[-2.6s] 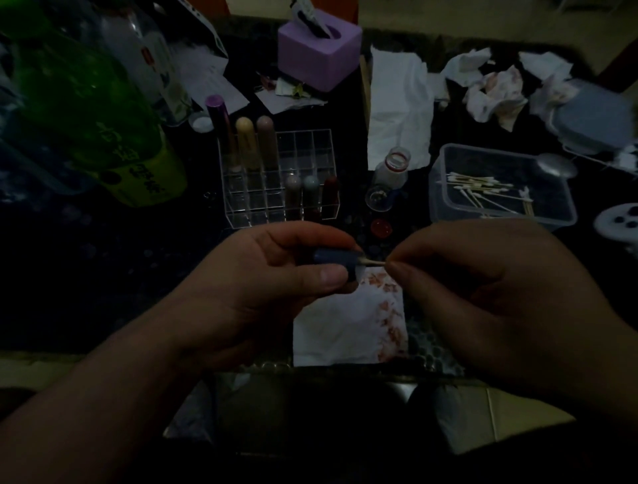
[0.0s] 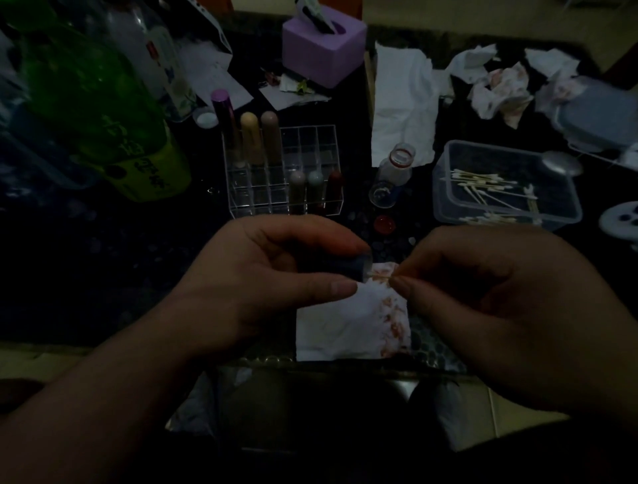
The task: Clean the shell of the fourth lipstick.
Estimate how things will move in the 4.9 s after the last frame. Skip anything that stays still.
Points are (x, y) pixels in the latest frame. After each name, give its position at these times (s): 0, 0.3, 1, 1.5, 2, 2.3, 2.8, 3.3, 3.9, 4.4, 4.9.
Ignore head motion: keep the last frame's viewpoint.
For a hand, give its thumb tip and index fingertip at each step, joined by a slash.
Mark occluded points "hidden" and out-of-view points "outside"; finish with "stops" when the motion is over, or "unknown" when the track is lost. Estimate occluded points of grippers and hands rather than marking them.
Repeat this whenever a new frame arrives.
dark blue lipstick cap: (345, 265) (345, 265) (344, 266) (345, 274) (261, 239) (275, 235) hidden hidden hidden hidden hidden
dark blue lipstick with silver rings: hidden hidden hidden hidden (318, 226) (318, 226) (318, 226) (315, 220) (344, 216) (353, 212) (366, 208)
wooden cotton swab: hidden (384, 265) (380, 266) (380, 276) (373, 237) (372, 237) (378, 229) (384, 224) (390, 216) (435, 189) (409, 204)
left hand: (355, 300)/(366, 258) (362, 311)/(349, 261) (348, 301)/(359, 246) (344, 295)/(343, 255) (280, 241)/(276, 225) (290, 241)/(289, 218) (333, 242)/(300, 210) (327, 230)/(307, 215) (356, 253)/(359, 233) (362, 252)/(385, 238) (367, 254)/(382, 230)

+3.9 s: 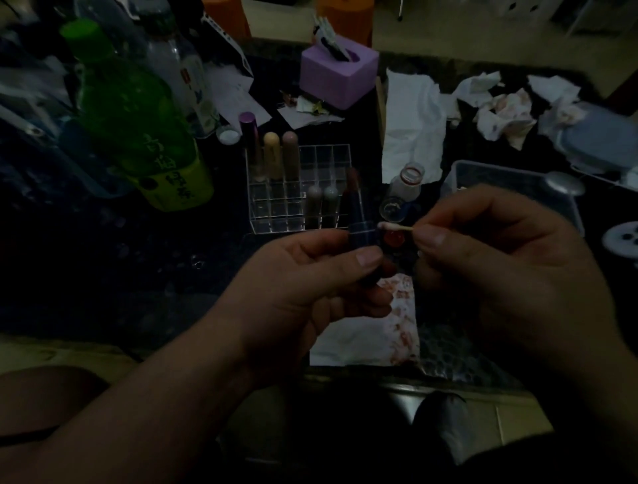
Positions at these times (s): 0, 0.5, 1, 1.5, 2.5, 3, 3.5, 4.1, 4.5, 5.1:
dark blue lipstick with silver rings: (362, 228) (372, 225) (382, 221) (373, 223) (375, 229) (373, 229) hidden hidden hidden hidden
wooden cotton swab: (406, 229) (446, 206) (423, 218) (404, 227) (401, 236) (408, 236) hidden hidden hidden hidden
left hand: (373, 261)/(374, 244) (379, 261)/(400, 248) (384, 262)/(396, 241) (388, 266)/(401, 242) (395, 281)/(393, 245) (388, 272)/(394, 240) unknown
right hand: (419, 239)/(428, 250) (432, 228)/(469, 220) (430, 226)/(444, 227) (412, 235)/(424, 242) (416, 229)/(439, 246) (425, 232)/(451, 253) unknown

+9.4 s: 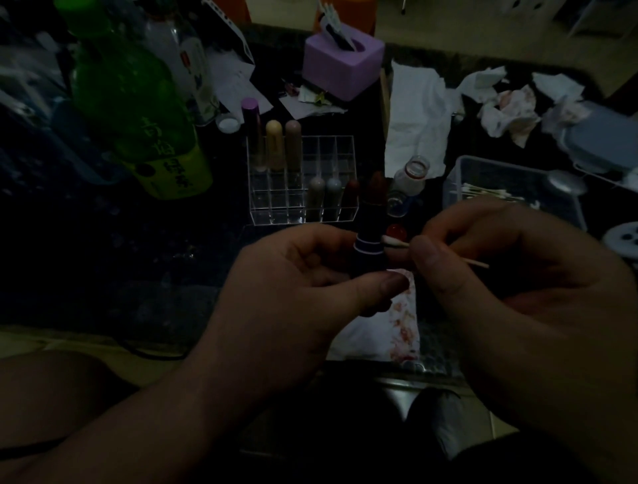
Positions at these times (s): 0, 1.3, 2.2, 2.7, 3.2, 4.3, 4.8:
dark blue lipstick with silver rings: (370, 237) (372, 238) (372, 239) (387, 233) (391, 238) (288, 194) (305, 201)
wooden cotton swab: (419, 248) (425, 254) (431, 252) (439, 246) (447, 240) (409, 228) (404, 234)
left hand: (403, 289)/(396, 249) (401, 280)/(404, 241) (406, 302)/(362, 248) (391, 277)/(398, 245) (387, 272)/(410, 249) (304, 210)/(287, 197) (316, 231)/(312, 217)

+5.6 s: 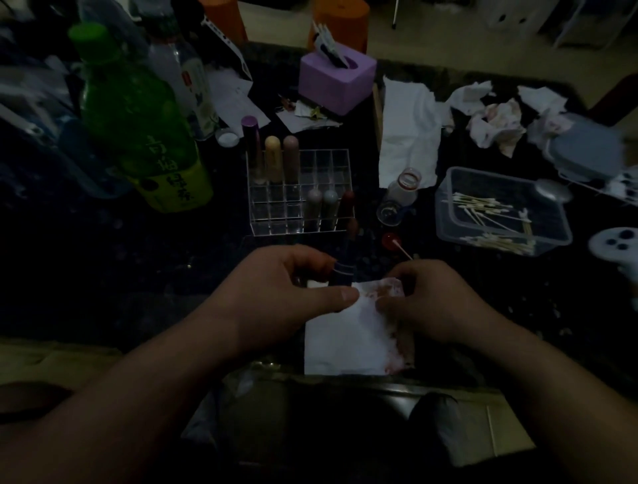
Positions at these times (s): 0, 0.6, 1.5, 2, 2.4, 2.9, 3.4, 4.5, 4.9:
dark blue lipstick with silver rings: (344, 263) (361, 267) (378, 266) (388, 286) (395, 270) (403, 267) (400, 274) (414, 261) (412, 262)
white tissue with red-stained edge: (357, 329) (401, 358) hidden (424, 360) (419, 334) (418, 340) (415, 339) (429, 321) (434, 315)
left hand: (358, 295)/(352, 281) (377, 306)/(377, 291) (384, 309)/(385, 288) (403, 338)/(389, 330) (378, 306)/(399, 304) (398, 312)/(399, 307) (406, 325)/(373, 297) (399, 281)/(411, 308) (401, 296)/(402, 289)
right hand: (380, 296)/(384, 291) (388, 298)/(373, 298) (435, 302)/(371, 279) (390, 298)/(349, 287) (390, 285)/(374, 286) (399, 289)/(367, 284) (404, 307)/(373, 292) unknown

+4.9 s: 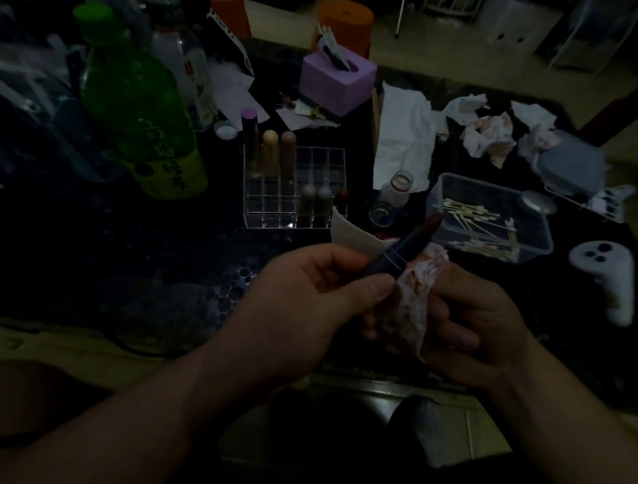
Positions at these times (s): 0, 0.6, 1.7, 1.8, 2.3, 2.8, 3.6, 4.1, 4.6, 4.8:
dark blue lipstick cap: hidden hidden hidden hidden hidden hidden (317, 214) (354, 237) (345, 252) (347, 262)
dark blue lipstick with silver rings: (398, 255) (400, 258) (365, 222) (376, 236) (346, 243) (261, 200) (262, 240) (275, 241) stops
white tissue with red-stained edge: (411, 291) (413, 291) (411, 289) (400, 294) (348, 304) (333, 312) (328, 317) stops
left hand: (385, 287)/(387, 282) (386, 293)/(384, 283) (366, 257)/(380, 242) (361, 269)/(394, 255) (338, 271)/(356, 268) (252, 231)/(252, 216) (271, 256)/(263, 236) (288, 256)/(278, 236) (286, 266)/(271, 229) (268, 266)/(251, 248)
right hand: (400, 258)/(378, 269) (389, 272)/(400, 295) (407, 255)/(429, 286) (405, 260)/(420, 290) (375, 289)/(375, 295) (358, 282)/(370, 275) (324, 210)/(314, 215) (350, 231)/(355, 253) (341, 241)/(347, 263) (343, 249)/(349, 272)

